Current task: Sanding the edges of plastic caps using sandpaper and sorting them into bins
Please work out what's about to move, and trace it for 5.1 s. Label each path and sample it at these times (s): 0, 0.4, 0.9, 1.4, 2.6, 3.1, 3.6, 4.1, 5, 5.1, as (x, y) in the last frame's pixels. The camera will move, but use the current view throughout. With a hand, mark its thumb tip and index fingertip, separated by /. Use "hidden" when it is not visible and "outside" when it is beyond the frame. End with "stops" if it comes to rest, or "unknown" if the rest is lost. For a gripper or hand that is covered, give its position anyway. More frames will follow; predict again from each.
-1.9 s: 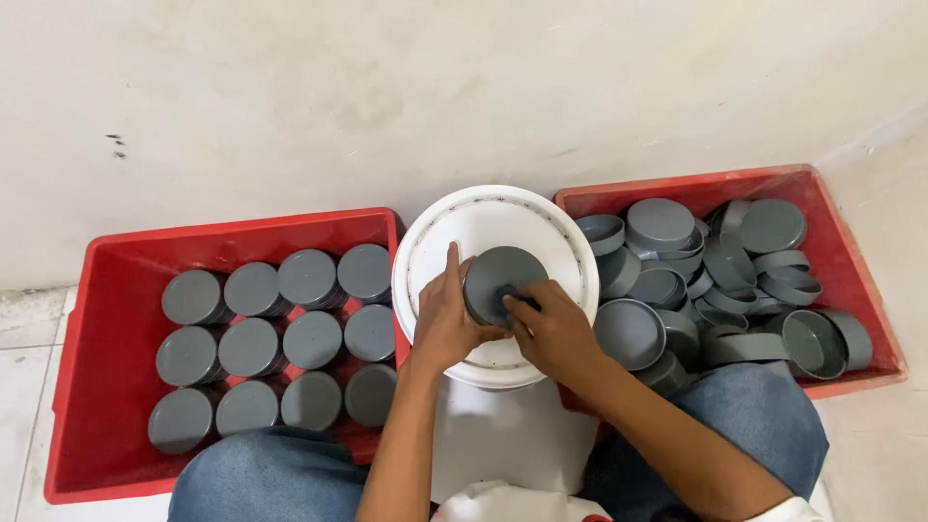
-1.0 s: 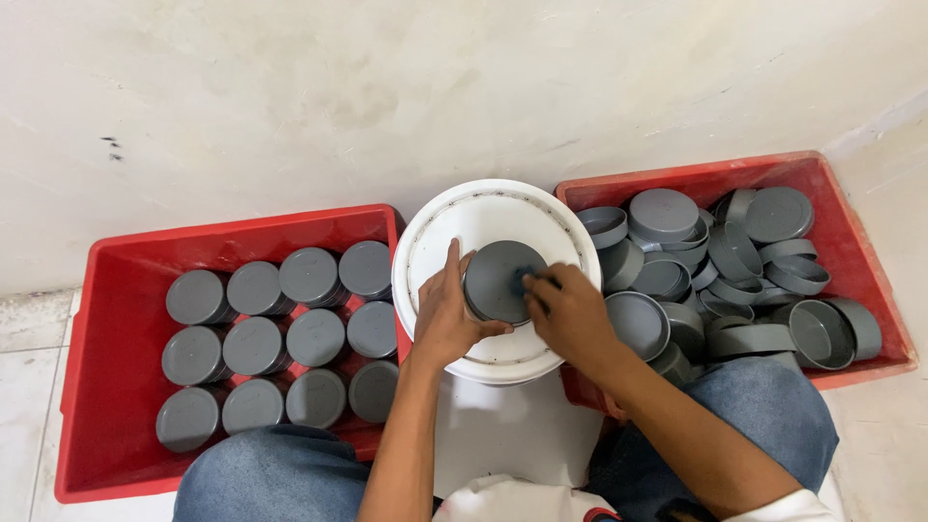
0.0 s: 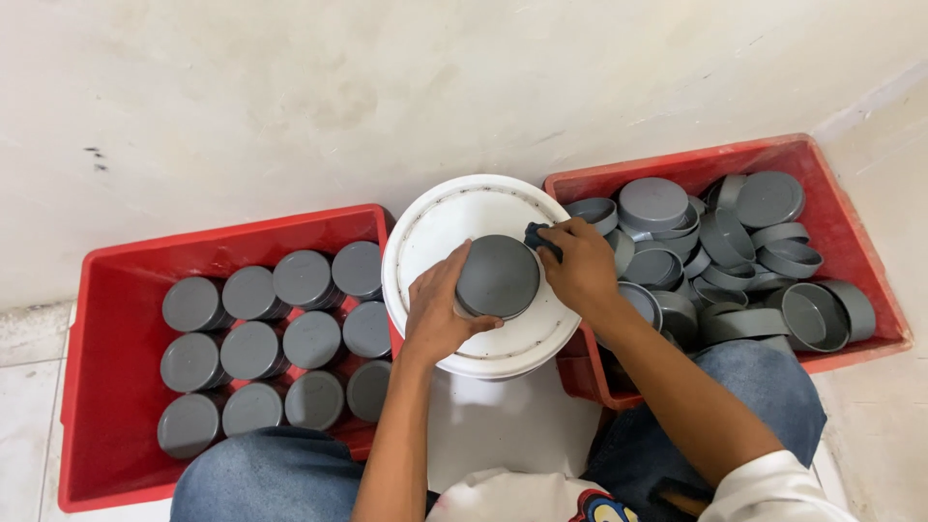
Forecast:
gray plastic cap: (497, 276) (494, 273) (491, 275) (488, 268) (485, 264) (363, 263) (315, 335) (374, 324) (356, 320) (344, 323)
left hand: (501, 328)/(465, 244) (509, 328)/(462, 244) (488, 308)/(478, 292) (533, 312)/(495, 268) (466, 315)/(436, 229) (320, 324)/(301, 218) (291, 376)/(272, 322) (342, 354)/(329, 305) (332, 365)/(314, 306) (326, 368)/(304, 306)
right hand: (546, 245)/(541, 233) (544, 266)/(533, 257) (533, 276)/(516, 256) (487, 284)/(476, 288) (508, 307)/(501, 238) (385, 316)/(383, 246) (323, 362)/(306, 314) (383, 342)/(365, 310) (334, 348)/(331, 302) (316, 338)/(317, 294)

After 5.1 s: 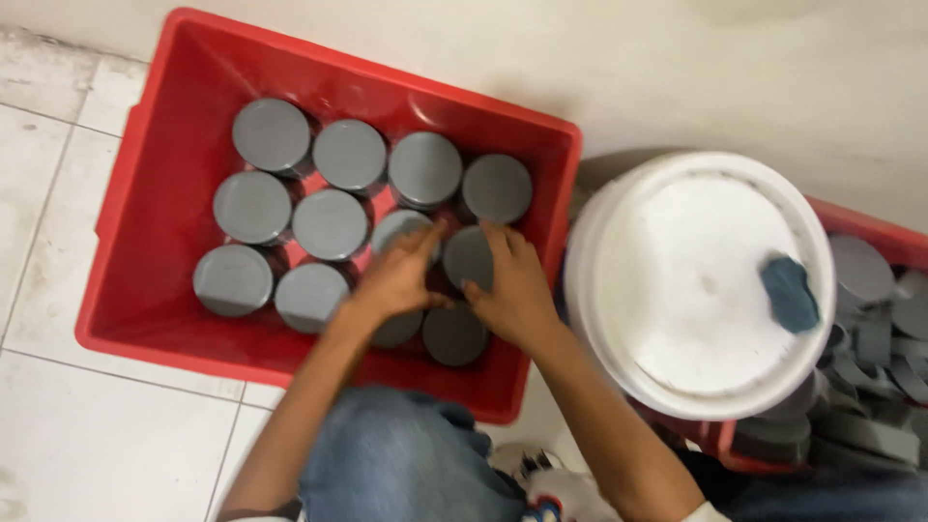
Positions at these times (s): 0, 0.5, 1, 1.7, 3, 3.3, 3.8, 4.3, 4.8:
gray plastic cap: (474, 258) (504, 283) stops
gray plastic cap: (879, 341) (879, 341) (879, 341) (879, 341) outside outside (883, 283) (711, 312) (713, 314)
left hand: (448, 308)/(442, 220) (624, 354)/(676, 208) outside (910, 405)/outside outside outside (843, 347)/(913, 211) (704, 375)/(676, 272) (711, 391)/(695, 262)
right hand: (469, 279)/(484, 221) (696, 301)/(732, 228) outside outside outside outside (907, 355)/outside (785, 389)/(804, 326) (787, 313)/(802, 286)

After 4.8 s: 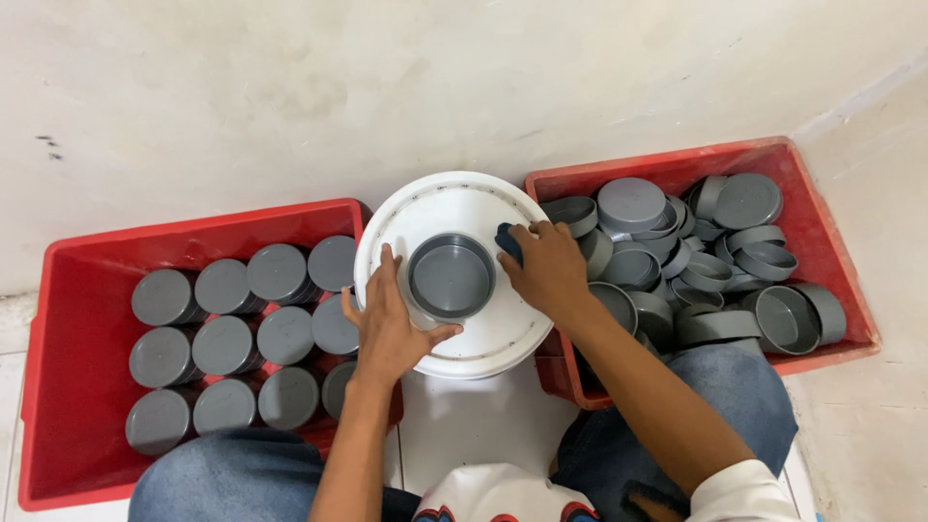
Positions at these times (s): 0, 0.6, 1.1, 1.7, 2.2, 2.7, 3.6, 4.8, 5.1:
dark blue sandpaper piece: (509, 241) (463, 259) (440, 274) (454, 247) (442, 257) (445, 252) (439, 276) (444, 265) (443, 281)
left hand: (461, 334)/(384, 248) (466, 325)/(391, 242) (467, 321)/(393, 242) (466, 321)/(394, 241) (466, 320)/(394, 241) (467, 321)/(395, 241) (465, 319)/(397, 242) (466, 321)/(400, 243) (465, 322)/(405, 246)
right hand: (504, 253)/(512, 229) (474, 293)/(469, 274) (449, 296)/(433, 298) (459, 266)/(454, 256) (442, 276)/(436, 276) (451, 269)/(443, 269) (448, 284)/(433, 288) (431, 257)/(439, 252) (432, 288)/(430, 282)

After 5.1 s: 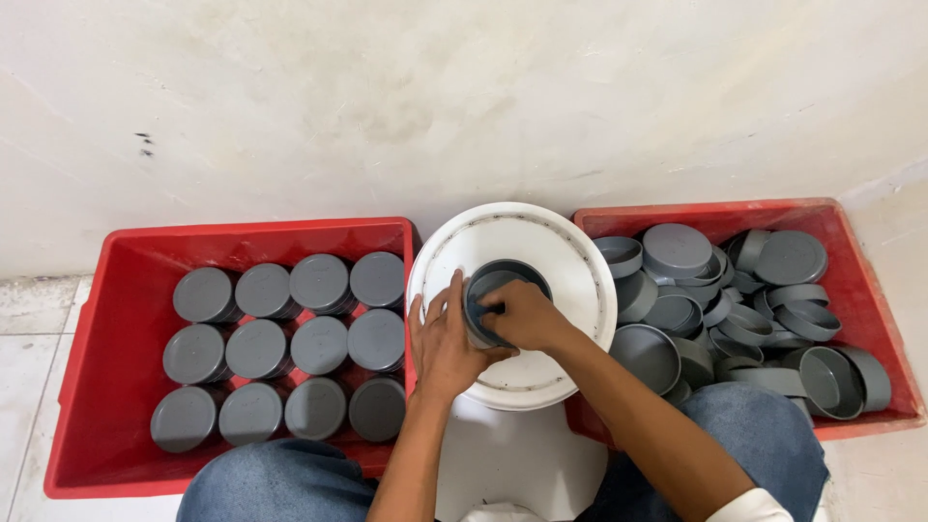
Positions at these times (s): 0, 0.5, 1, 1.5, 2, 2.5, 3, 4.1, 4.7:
dark blue sandpaper piece: (489, 309) (496, 317) (494, 319) (490, 299) (486, 281) (501, 283) (509, 279) (484, 300) (529, 249)
left hand: (514, 353)/(460, 271) (511, 353)/(460, 272) (511, 349)/(461, 272) (512, 353)/(464, 272) (512, 354)/(465, 272) (512, 351)/(466, 273) (513, 350)/(467, 274) (510, 350)/(468, 273) (523, 328)/(469, 278)
right hand: (481, 316)/(477, 309) (495, 324)/(487, 322) (493, 323)/(489, 334) (535, 304)/(526, 297) (484, 289)/(481, 285) (510, 299)/(502, 284) (520, 303)/(509, 287) (499, 314)/(480, 315) (548, 266)/(532, 257)

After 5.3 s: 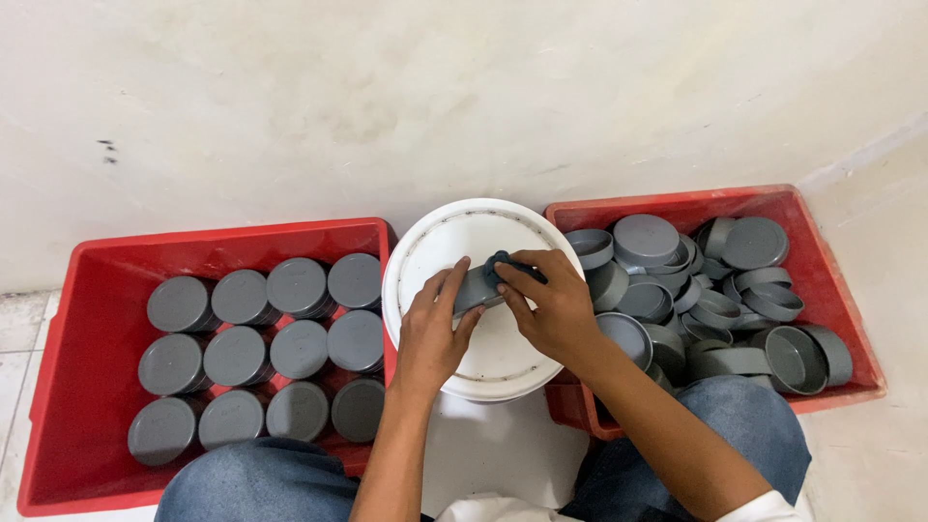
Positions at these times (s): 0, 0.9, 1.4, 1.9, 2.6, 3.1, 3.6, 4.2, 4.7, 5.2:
dark blue sandpaper piece: (506, 265) (516, 257) (534, 250) (507, 271) (538, 252) (506, 265) (542, 259) (480, 284) (539, 239) (530, 250)
gray plastic cap: (483, 286) (490, 283) (491, 279) (490, 284) (499, 277) (493, 284) (502, 276) (500, 271) (494, 273) (493, 285)
left hand: (479, 309)/(466, 256) (484, 307)/(470, 261) (484, 305)/(463, 264) (490, 308)/(474, 263) (491, 308)/(475, 267) (490, 311)/(478, 263) (489, 310)/(475, 268) (488, 314)/(468, 264) (480, 303)/(456, 271) (468, 289)/(454, 263)
right hand: (508, 279)/(497, 267) (521, 265)/(513, 250) (540, 253)/(535, 241) (498, 292)/(498, 287) (544, 252)/(540, 244) (507, 280)/(497, 267) (548, 252)/(544, 246) (485, 292)/(475, 293) (546, 239)/(542, 228) (529, 250)/(531, 237)

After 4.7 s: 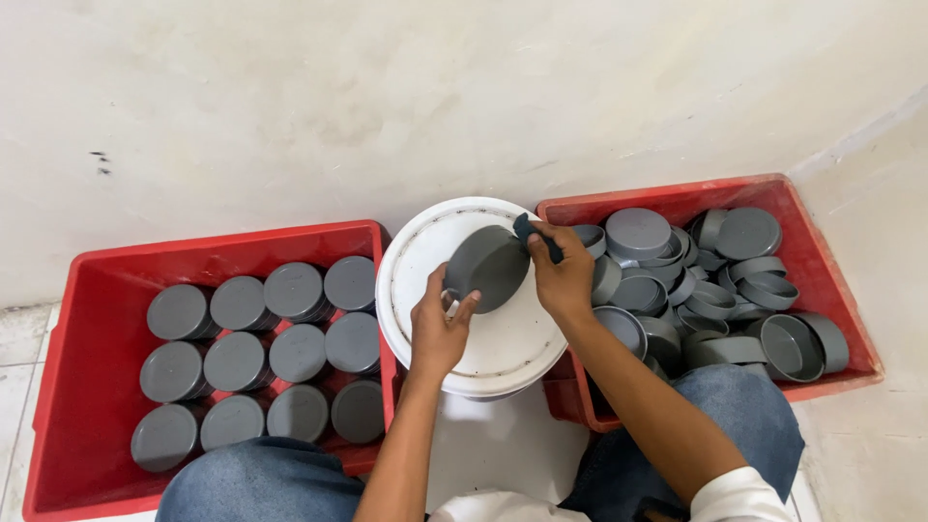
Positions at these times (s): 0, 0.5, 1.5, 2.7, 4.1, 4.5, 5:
dark blue sandpaper piece: (531, 233) (523, 245) (467, 249) (481, 297) (513, 243) (520, 257) (520, 257)
gray plastic cap: (487, 268) (487, 281) (482, 289) (491, 285) (491, 286) (482, 283) (481, 302)
left hand: (473, 298)/(450, 268) (462, 285)/(448, 260) (503, 335)/(435, 254) (497, 334)/(433, 257) (500, 334)/(477, 269) (483, 335)/(465, 273) (447, 341)/(443, 264)
right hand: (538, 234)/(534, 222) (521, 245)/(523, 232) (470, 260)/(460, 253) (488, 310)/(478, 308) (520, 250)/(515, 239) (528, 298)/(501, 263) (510, 339)/(506, 294)

